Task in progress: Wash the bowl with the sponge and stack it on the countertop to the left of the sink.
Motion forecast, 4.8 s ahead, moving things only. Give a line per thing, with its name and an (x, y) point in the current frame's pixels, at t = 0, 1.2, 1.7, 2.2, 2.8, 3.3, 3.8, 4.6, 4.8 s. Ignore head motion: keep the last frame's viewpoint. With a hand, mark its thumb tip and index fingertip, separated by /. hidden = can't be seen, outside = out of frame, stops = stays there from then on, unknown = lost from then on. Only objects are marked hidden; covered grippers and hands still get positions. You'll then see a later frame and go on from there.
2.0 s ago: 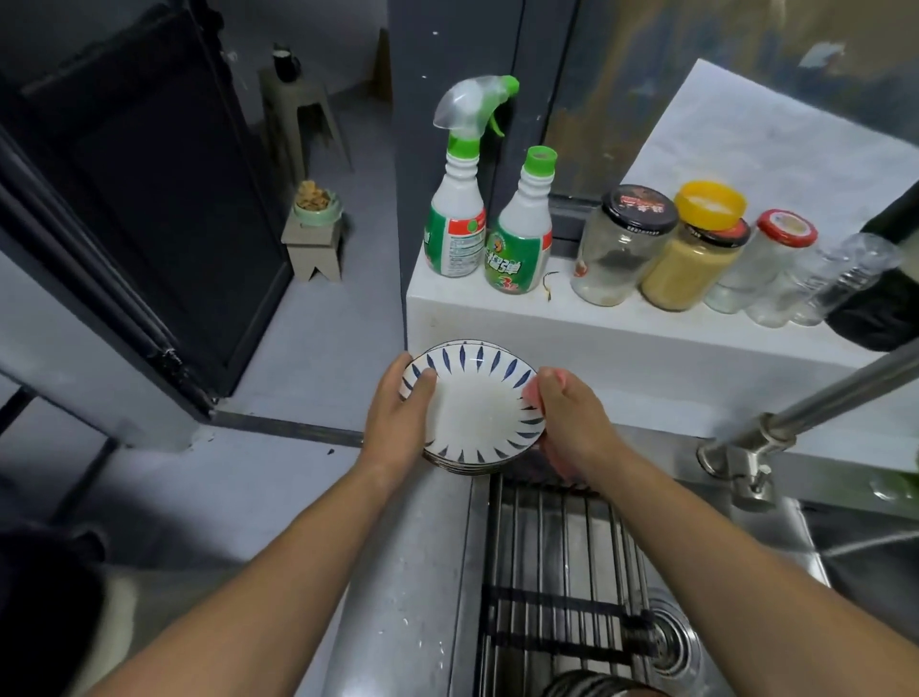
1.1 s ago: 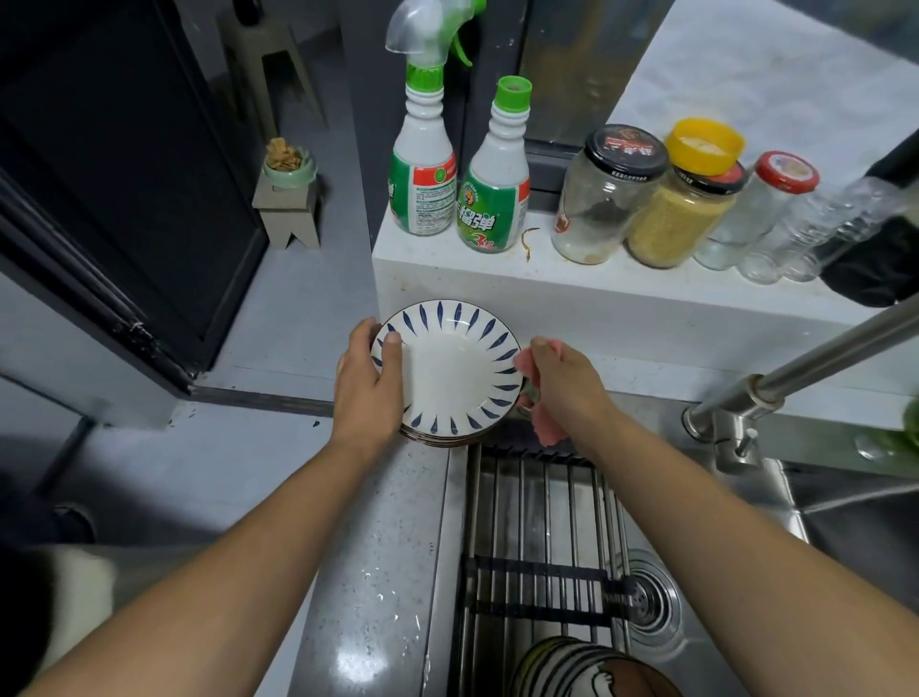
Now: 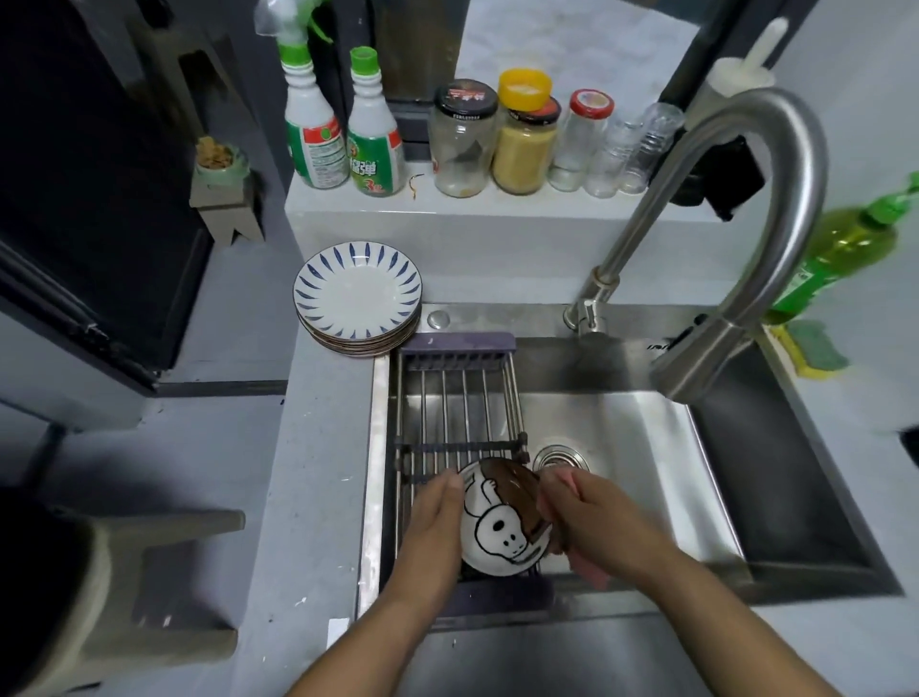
pink and green sponge cloth: (566, 510) (681, 527) (901, 501) outside outside outside outside outside outside
bowl with brown and white cartoon dog: (503, 516) (567, 469) (708, 443) (827, 364) (823, 337) (821, 340) (809, 383) (776, 363) (784, 372)
left hand: (457, 473)/(480, 477) (555, 450)/(575, 446) (858, 488)/(814, 428) outside outside outside outside outside outside
right hand: (544, 479)/(552, 517) (667, 453)/(643, 501) outside/(875, 449) outside outside outside outside outside outside

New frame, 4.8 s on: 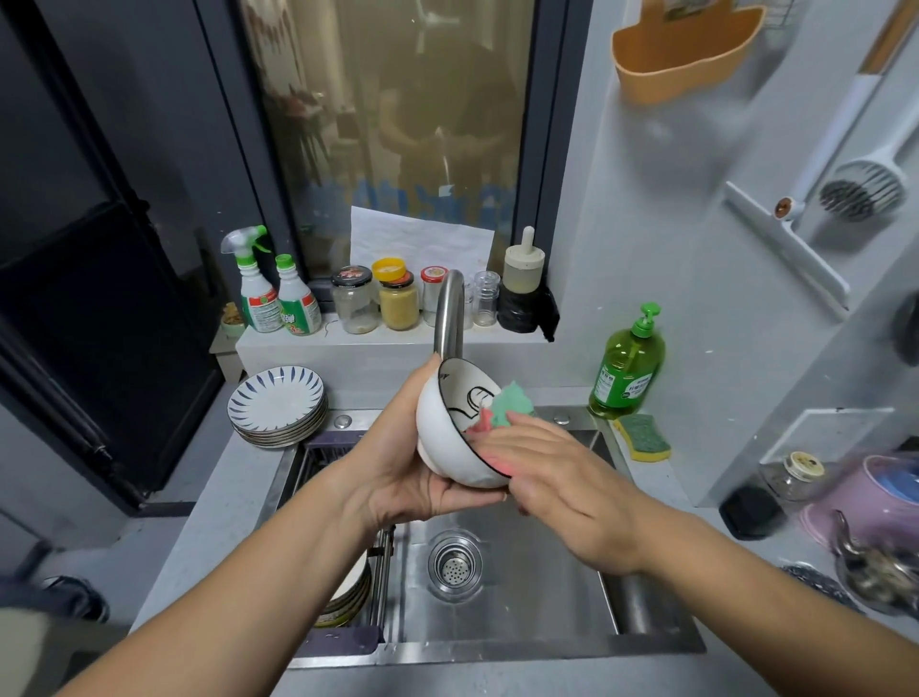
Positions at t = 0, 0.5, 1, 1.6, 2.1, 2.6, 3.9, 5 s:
pink and green sponge cloth: (498, 421) (496, 454) (490, 471) (520, 476) (542, 404) (499, 399) (521, 405) (511, 415)
bowl with brown and white cartoon dog: (464, 423) (457, 428) (468, 426) (480, 433) (493, 449) (469, 447) (485, 423) (469, 409)
left hand: (453, 354)/(504, 429) (464, 366)/(506, 444) (477, 379)/(480, 404) (441, 380)/(516, 431) (488, 433)/(486, 419) (481, 424)/(474, 424) (498, 409)/(494, 398) (473, 398)/(476, 395)
right hand: (502, 467)/(470, 450) (503, 485)/(471, 476) (484, 462)/(473, 469) (514, 448)/(504, 462) (550, 396)/(519, 378) (499, 410)/(476, 366) (532, 392)/(513, 354) (485, 421)/(507, 353)

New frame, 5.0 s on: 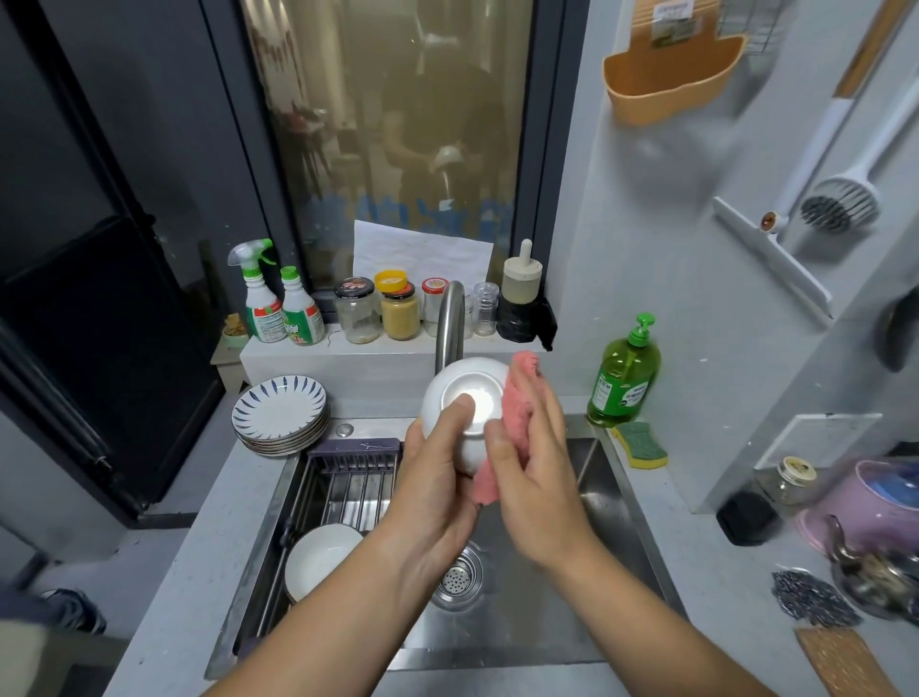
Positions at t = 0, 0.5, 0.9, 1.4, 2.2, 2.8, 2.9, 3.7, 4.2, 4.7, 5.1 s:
pink and green sponge cloth: (511, 417) (527, 391) (514, 398) (543, 420) (535, 439) (400, 452) (370, 448) (369, 426) (391, 410) (398, 408) (392, 394)
bowl with brown and white cartoon dog: (471, 412) (499, 445) (494, 460) (496, 435) (490, 460) (359, 454) (333, 447) (360, 429) (384, 419) (389, 413) (384, 407)
left hand: (474, 402)/(477, 400) (492, 416)/(492, 418) (503, 431)/(497, 419) (489, 409)/(519, 408) (492, 438)/(485, 427) (326, 431)/(355, 426) (275, 410)/(338, 424) (335, 390)/(350, 405) (360, 385)/(381, 404) (367, 382)/(385, 398) (366, 395)/(367, 405)
right hand: (487, 423)/(506, 358) (503, 415)/(494, 365) (512, 416)/(489, 387) (545, 412)/(524, 375) (542, 433)/(503, 409) (392, 423)/(378, 394) (360, 413)/(356, 390) (381, 410)/(362, 405) (399, 393)/(391, 390) (413, 388)/(400, 393) (395, 386)/(382, 393)

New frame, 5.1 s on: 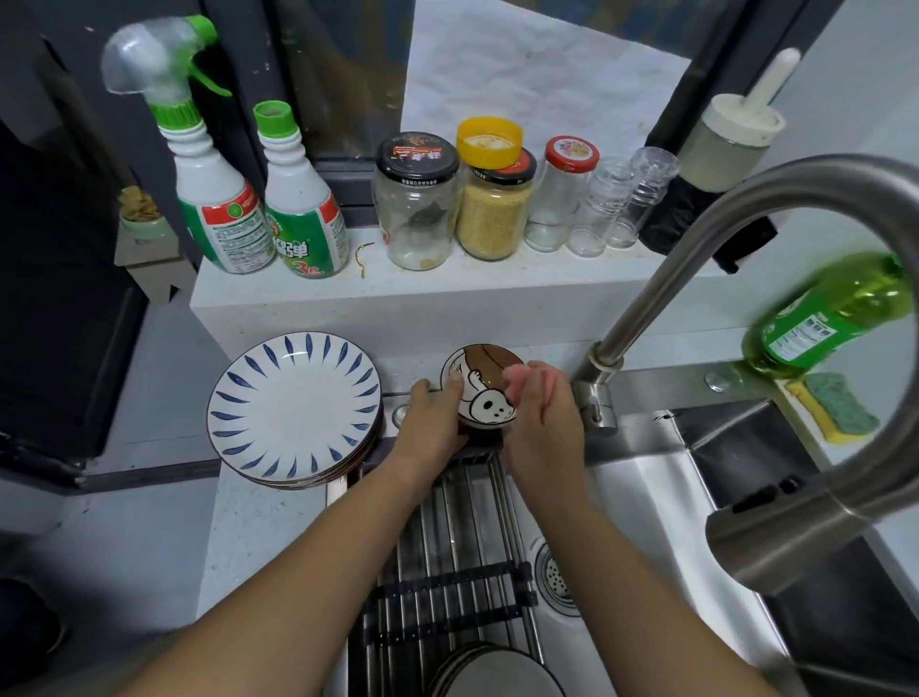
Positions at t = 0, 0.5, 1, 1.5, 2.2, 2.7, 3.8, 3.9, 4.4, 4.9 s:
pink and green sponge cloth: (528, 382) (598, 643) outside outside outside outside outside outside hidden hidden
white ribbed bowl with dark rim: (497, 678) (497, 678) outside outside outside outside outside outside outside outside
left hand: (456, 372)/(442, 377) (424, 609)/(446, 618) outside/(436, 675) outside/(465, 685) outside/(799, 662) outside outside outside unknown
right hand: (535, 368)/(506, 380) (587, 608)/(571, 597) outside outside outside outside outside outside unknown

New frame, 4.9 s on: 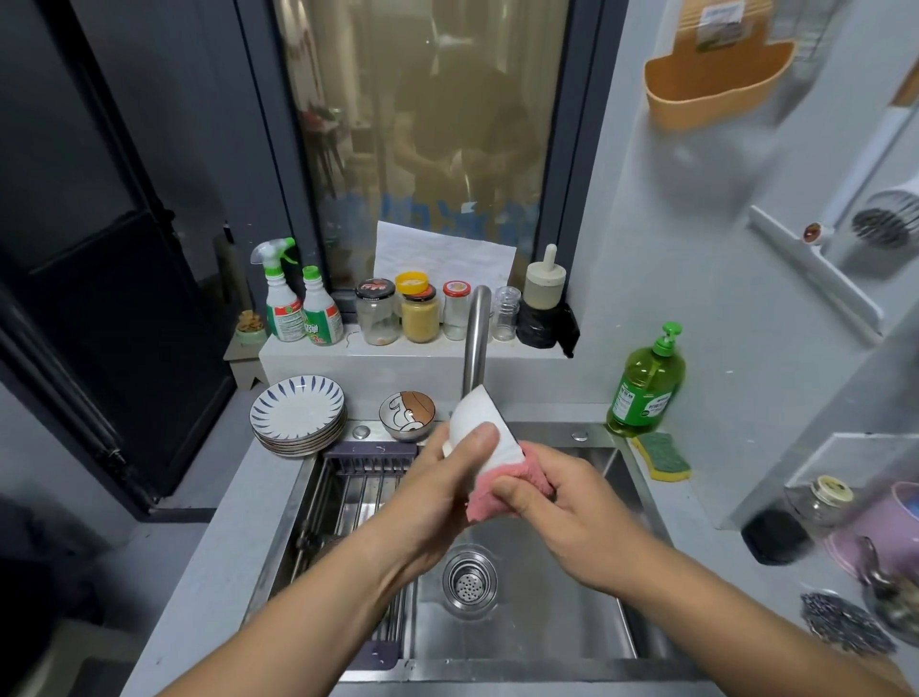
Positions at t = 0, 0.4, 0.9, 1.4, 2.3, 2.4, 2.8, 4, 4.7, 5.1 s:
pink and green sponge cloth: (505, 484) (521, 500) (517, 508) (508, 487) (572, 443) (571, 429) (495, 412) (542, 397) (516, 422) (554, 410)
white ribbed bowl with dark rim: (482, 437) (489, 451) (478, 465) (469, 466) (501, 467) (495, 466) (492, 476) (485, 420) (506, 478) (508, 447)
left hand: (509, 431)/(503, 439) (470, 398)/(532, 458) (456, 403)/(529, 481) (443, 399)/(524, 470) (496, 479)/(506, 436) (507, 488)/(510, 442) (522, 486)/(518, 451) (492, 413)/(496, 394) (512, 462)/(510, 442) (518, 458)/(511, 441)
right hand: (493, 479)/(481, 487) (517, 500)/(501, 506) (502, 520)/(485, 515) (499, 519)/(469, 474) (558, 436)/(540, 415) (563, 428)/(543, 399) (510, 429)/(489, 392) (537, 412)/(531, 373) (533, 408)/(496, 400) (528, 414)/(523, 380)

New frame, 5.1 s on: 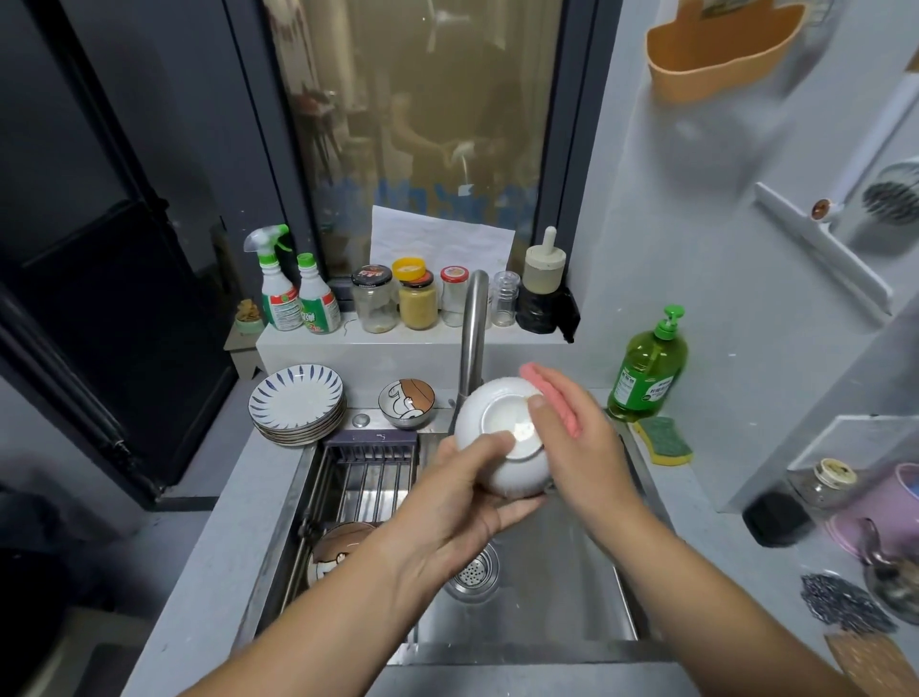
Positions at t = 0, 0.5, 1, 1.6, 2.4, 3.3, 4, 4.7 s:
pink and green sponge cloth: (551, 397) (543, 392) (572, 403) (446, 362) (402, 388) (431, 391) (422, 405) (407, 549)
white ribbed bowl with dark rim: (505, 435) (532, 453) (524, 427) (397, 392) (355, 386) (392, 381) (396, 385) (386, 384)
left hand: (516, 446)/(510, 428) (526, 438)/(527, 428) (532, 427)/(525, 413) (345, 349)/(419, 368) (358, 425)/(358, 366) (402, 409)/(399, 370) (404, 412)/(399, 378) (329, 517)/(337, 525)
right hand: (525, 401)/(520, 367) (527, 396)/(506, 380) (567, 414)/(568, 368) (454, 356)/(432, 331) (404, 383)/(395, 369) (425, 392)/(424, 377) (425, 403)/(426, 387) (411, 537)/(404, 517)

